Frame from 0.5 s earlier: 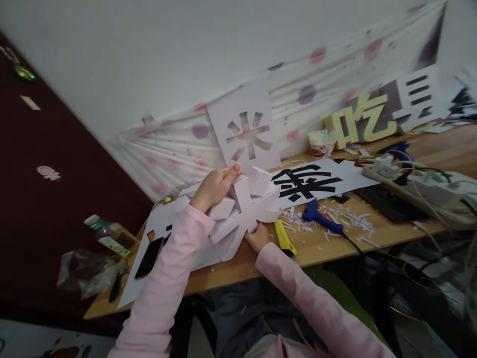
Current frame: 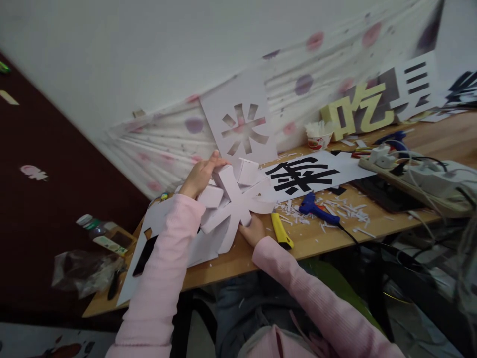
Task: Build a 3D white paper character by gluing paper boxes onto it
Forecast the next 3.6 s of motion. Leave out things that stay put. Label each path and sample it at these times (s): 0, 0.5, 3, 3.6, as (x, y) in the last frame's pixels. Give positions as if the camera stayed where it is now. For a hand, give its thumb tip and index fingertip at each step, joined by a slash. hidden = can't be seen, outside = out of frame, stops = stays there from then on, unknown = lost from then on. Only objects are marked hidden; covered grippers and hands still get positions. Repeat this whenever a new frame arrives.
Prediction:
white 3D paper 米 character: (238, 206) (235, 204) (235, 196) (217, 200)
left hand: (218, 150)/(231, 165) (203, 147)/(206, 147) (192, 241)/(187, 228) (210, 230)/(198, 217)
right hand: (236, 222)/(240, 211) (236, 221)/(238, 210) (234, 217)/(238, 206) (231, 206)/(236, 214)

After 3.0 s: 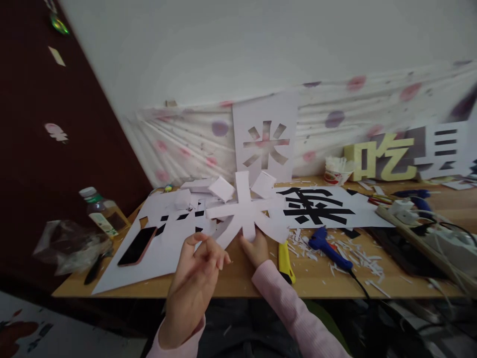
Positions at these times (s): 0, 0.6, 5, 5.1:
white 3D paper 米 character: (244, 209) (231, 216) stops
left hand: (211, 254)/(209, 237) (220, 241)/(210, 223) unknown
right hand: (240, 230)/(246, 220) (243, 219)/(245, 229) (275, 278)/(270, 303) (277, 278)/(273, 306)

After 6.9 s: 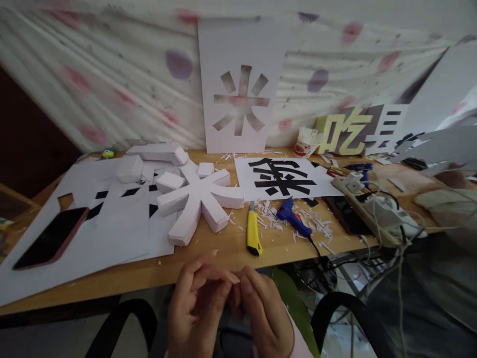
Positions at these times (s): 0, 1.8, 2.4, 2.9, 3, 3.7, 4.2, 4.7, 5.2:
white 3D paper 米 character: (195, 190) (201, 191) (222, 169) (226, 167) (224, 170) (224, 173) (226, 168) (216, 153) (219, 165)
left hand: (225, 278)/(214, 255) (195, 224)/(186, 215) (191, 185)/(197, 169) (197, 146)/(191, 124) (197, 144)/(196, 133) (200, 150)/(196, 149) (200, 130)/(194, 121) (211, 91)/(226, 110) (220, 92)/(235, 115)
right hand: (240, 279)/(236, 310) (237, 199)/(229, 185) (237, 192)/(234, 176) (237, 198)/(234, 186) (235, 200)/(231, 189) (235, 204)/(228, 190) (237, 197)/(234, 180) unknown

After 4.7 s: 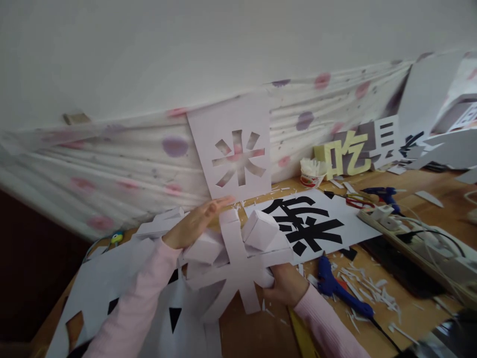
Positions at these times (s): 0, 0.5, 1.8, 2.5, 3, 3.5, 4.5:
white 3D paper 米 character: (237, 264) (239, 260) (237, 209) (251, 216) (261, 222) (241, 219) (199, 208)
left hand: (218, 203)/(233, 199) (225, 193)/(243, 200) (210, 238)/(215, 234) (208, 242)/(221, 238) (219, 245)/(234, 233) (233, 224)/(227, 222) (197, 215)/(191, 211)

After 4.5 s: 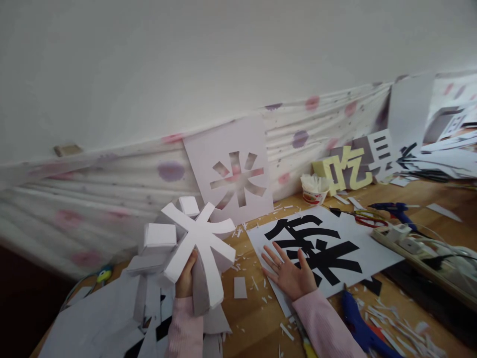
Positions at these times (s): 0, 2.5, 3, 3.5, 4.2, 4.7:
white 3D paper 米 character: (196, 239) (245, 261) (240, 251) (236, 242) (139, 218) (157, 219)
right hand: (297, 246)/(274, 242) (264, 328)/(248, 255) (264, 272)/(276, 246) (279, 279)/(279, 258) (261, 283)/(259, 268) (260, 293)/(257, 292)

